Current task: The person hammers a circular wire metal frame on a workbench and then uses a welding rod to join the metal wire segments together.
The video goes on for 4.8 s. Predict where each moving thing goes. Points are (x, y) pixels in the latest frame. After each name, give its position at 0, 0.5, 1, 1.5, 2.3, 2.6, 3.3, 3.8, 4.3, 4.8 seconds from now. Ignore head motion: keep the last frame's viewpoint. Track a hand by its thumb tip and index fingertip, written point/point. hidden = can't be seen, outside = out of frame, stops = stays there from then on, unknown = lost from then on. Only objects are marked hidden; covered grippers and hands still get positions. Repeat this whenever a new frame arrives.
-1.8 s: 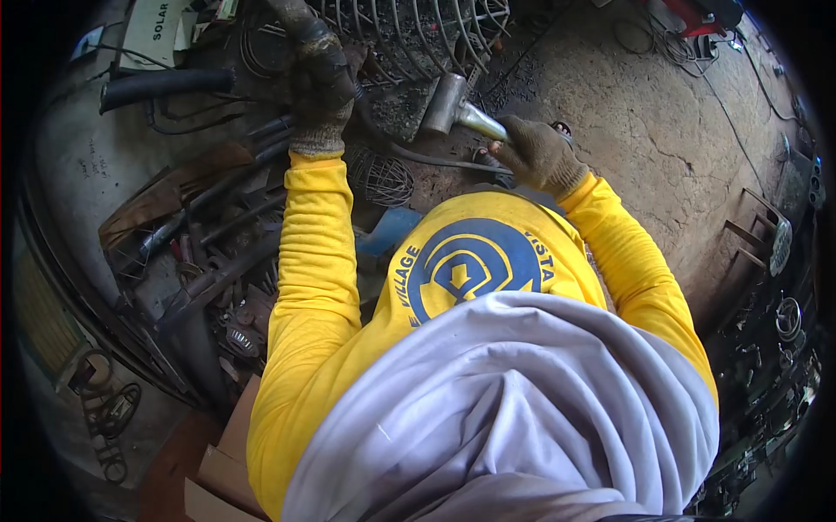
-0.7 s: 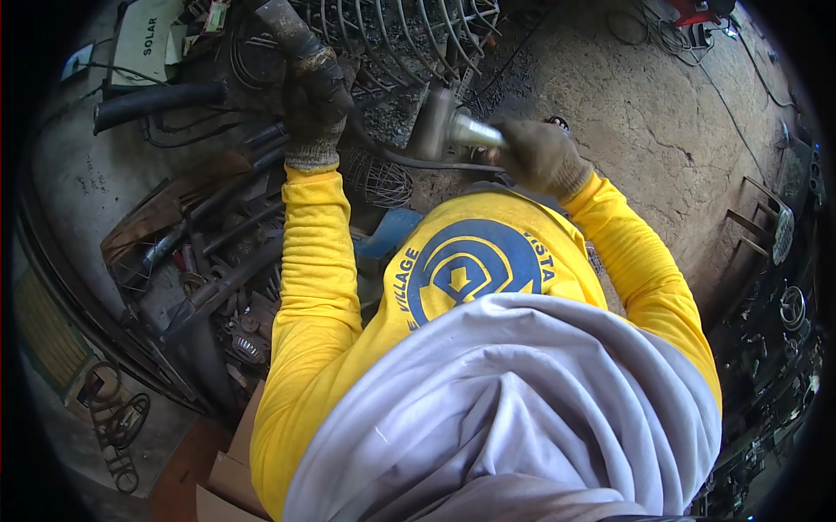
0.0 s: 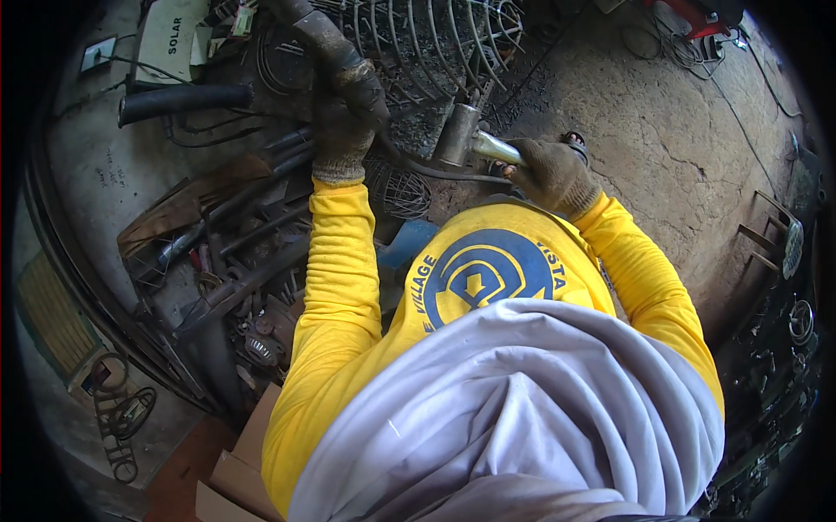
steel hammer with metal handle: (475, 141) (468, 142) (477, 131) (485, 126) (480, 125) (463, 158) (470, 156) (484, 145) (469, 150) (471, 158)
taped welding electrode holder with cable: (347, 70) (346, 57) (358, 53) (356, 50) (352, 48) stops
left hand: (354, 78)/(360, 71) (363, 72)/(339, 52) (371, 66)/(337, 49) (368, 56)/(342, 35) (375, 61)/(347, 36) (365, 60)/(349, 41) (380, 57)/(350, 36) stops

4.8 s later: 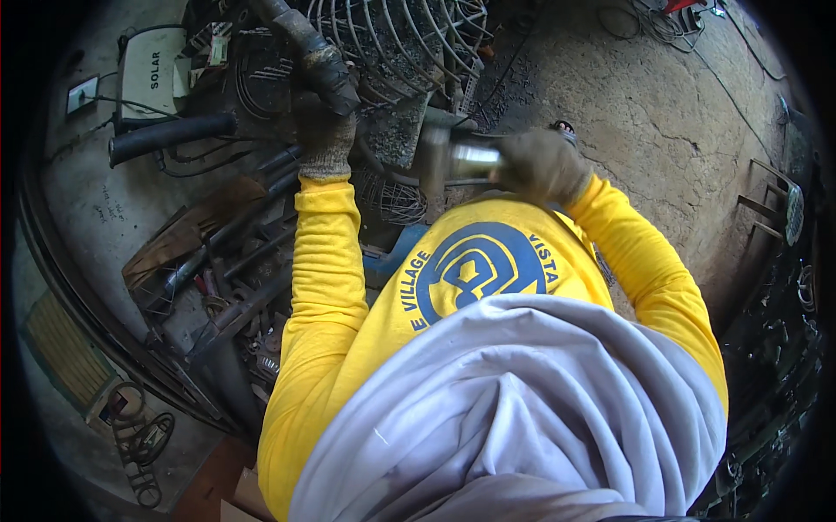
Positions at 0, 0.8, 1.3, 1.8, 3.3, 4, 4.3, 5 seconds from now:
steel hammer with metal handle: (453, 161) (471, 139) (471, 112) (465, 126) (541, 62) (545, 92) (556, 74) (521, 113)
taped welding electrode holder with cable: (321, 61) (322, 55) (315, 64) (314, 79) (306, 111) (308, 122) (309, 127) (342, 66)
left hand: (353, 73)/(322, 55) (357, 72)/(330, 55) (350, 70)/(318, 55) (341, 78)/(312, 64) (329, 130)/(297, 114) (331, 135)/(297, 122) (335, 126)/(304, 128) (334, 95)/(323, 75)
right hand: (495, 174)/(501, 156) (502, 170)/(504, 144) (506, 144)/(506, 123) (505, 153)/(508, 133) (578, 84)/(566, 64) (582, 111)/(577, 98) (587, 98)/(584, 88) (560, 135)/(545, 108)

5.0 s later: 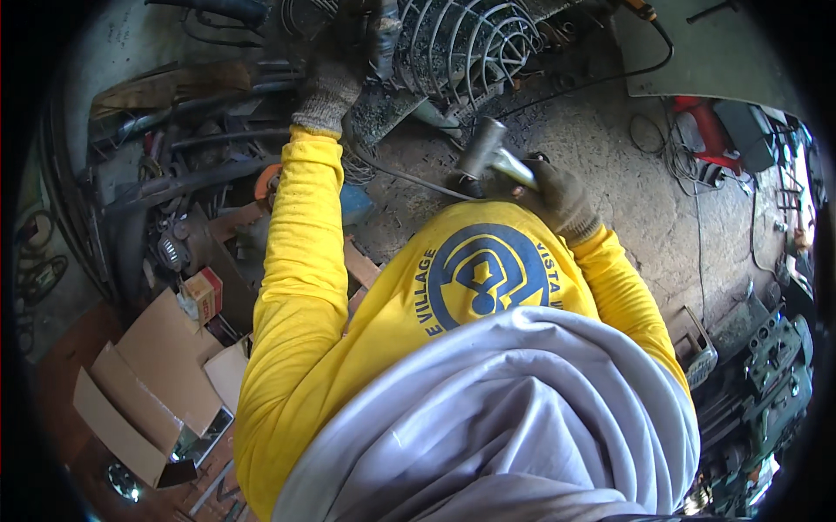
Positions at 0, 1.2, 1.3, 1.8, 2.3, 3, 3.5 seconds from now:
steel hammer with metal handle: (496, 157) (471, 135) (455, 151) (456, 151) (509, 130) (523, 39) outside
taped welding electrode holder with cable: (384, 29) (404, 21) (401, 22) (396, 22) (386, 22) (343, 29) (343, 39)
left hand: (360, 48)/(364, 26) (368, 38)/(376, 10) (365, 38)/(373, 10) (372, 38)/(367, 12) (367, 43)/(360, 12) (334, 55)/(331, 22) (329, 57)/(329, 33)
right hand: (516, 192)/(518, 165) (484, 181)/(499, 167) (476, 190)/(491, 172) (477, 191)/(491, 177) (515, 175)/(527, 163) outside outside

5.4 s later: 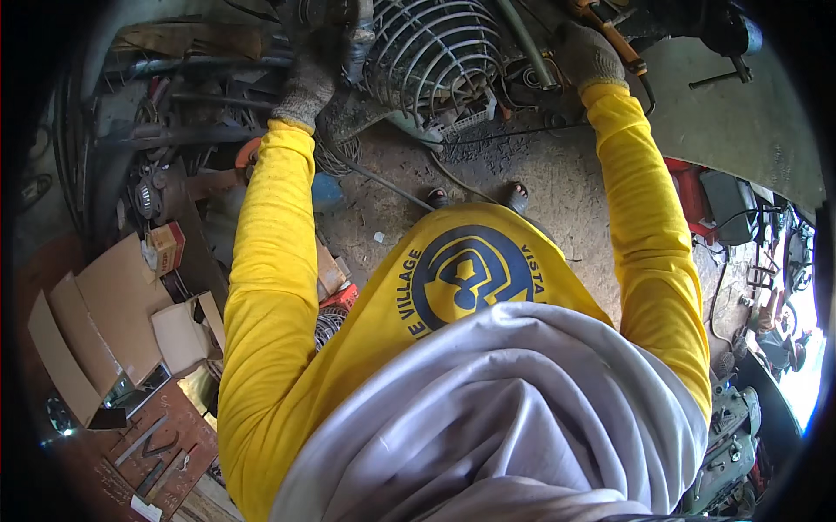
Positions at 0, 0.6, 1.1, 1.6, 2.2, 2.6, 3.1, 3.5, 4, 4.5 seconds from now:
steel hammer with metal handle: (526, 42) (526, 42) (526, 42) (527, 43) (536, 50) (469, 174) (438, 148) (546, 59) (458, 168) (427, 162)
taped welding electrode holder with cable: (358, 33) (366, 33) (348, 32) (339, 36) (365, 26) (370, 29) (364, 32) (378, 30) (379, 38) (389, 36)
left hand: (336, 51)/(337, 28) (348, 49)/(337, 28) (331, 50)/(331, 22) (323, 53)/(324, 26) (350, 40)/(348, 14) (355, 39)/(354, 17) (334, 29)/(354, 19) (360, 39)/(353, 21) (355, 42)/(354, 22) (363, 47)/(364, 24)
right hand: (553, 35)/(559, 32) (596, 85)/(593, 84) (576, 58)/(582, 48) (543, 37)/(558, 20) (524, 88)/(539, 77) (463, 195)/(478, 176) (434, 175)/(451, 152) (532, 84)/(547, 75) (452, 184)/(464, 162) (427, 188)/(440, 156)

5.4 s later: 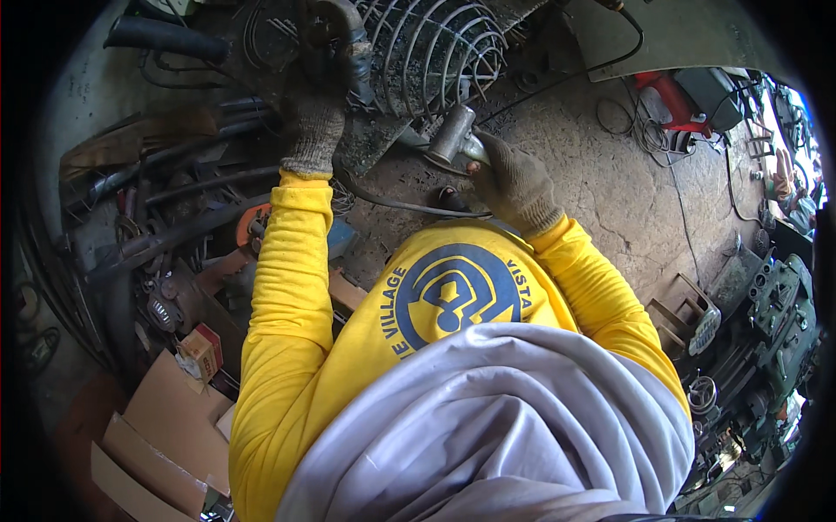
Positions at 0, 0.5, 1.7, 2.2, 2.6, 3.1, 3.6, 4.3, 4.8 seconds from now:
steel hammer with metal handle: (461, 141) (453, 162) (463, 155) (444, 166) (453, 145) (454, 134) (466, 119) (464, 129) outside
taped welding electrode holder with cable: (354, 50) (352, 55) (339, 56) (340, 55) (339, 56) (340, 57) (339, 55) (327, 59) (321, 58)
left hand: (331, 75)/(322, 51) (334, 68)/(332, 47) (330, 70)/(316, 49) (318, 74)/(317, 39) (328, 66)/(319, 45) (334, 67)/(322, 40) (327, 67)/(319, 36) (317, 71)/(312, 38) (315, 80)/(305, 46)
right hand: (470, 169)/(478, 134) (462, 186)/(466, 147) (461, 179)/(475, 160) (450, 188)/(460, 158) (448, 175)/(461, 144) (446, 164)/(465, 146) (455, 155)/(476, 142) (458, 158)/(475, 145) (540, 20)/(544, 10)

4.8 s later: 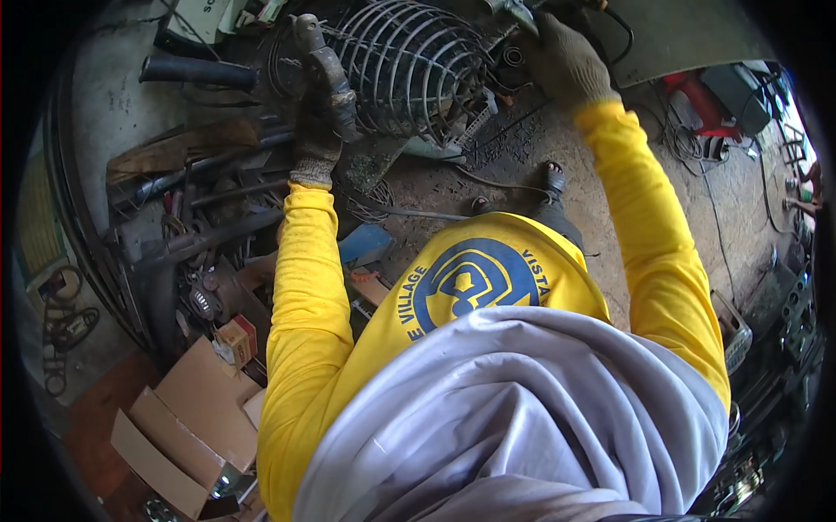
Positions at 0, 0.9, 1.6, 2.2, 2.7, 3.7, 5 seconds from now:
steel hammer with metal handle: (515, 9) (479, 13) (479, 13) (479, 13) (479, 13) (498, 19) (502, 147)
taped welding electrode holder with cable: (336, 86) (343, 88) (352, 86) (355, 86) (358, 82) (336, 99) (328, 89)
thin welding rod: hidden hidden outside (494, 80) (505, 72) hidden hidden
left hand: (333, 106)/(321, 76) (335, 113)/(327, 88) (338, 106)/(334, 79) (341, 104)/(339, 79) (339, 104)/(338, 80) (327, 116)/(319, 93) (327, 105)/(305, 76)
right hand: (518, 34)/(527, 23) (522, 10)/(519, 4) outside/(553, 2) (527, 119)/(516, 124) (537, 114)/(529, 111) (512, 26)/outside (471, 178)/(459, 171)

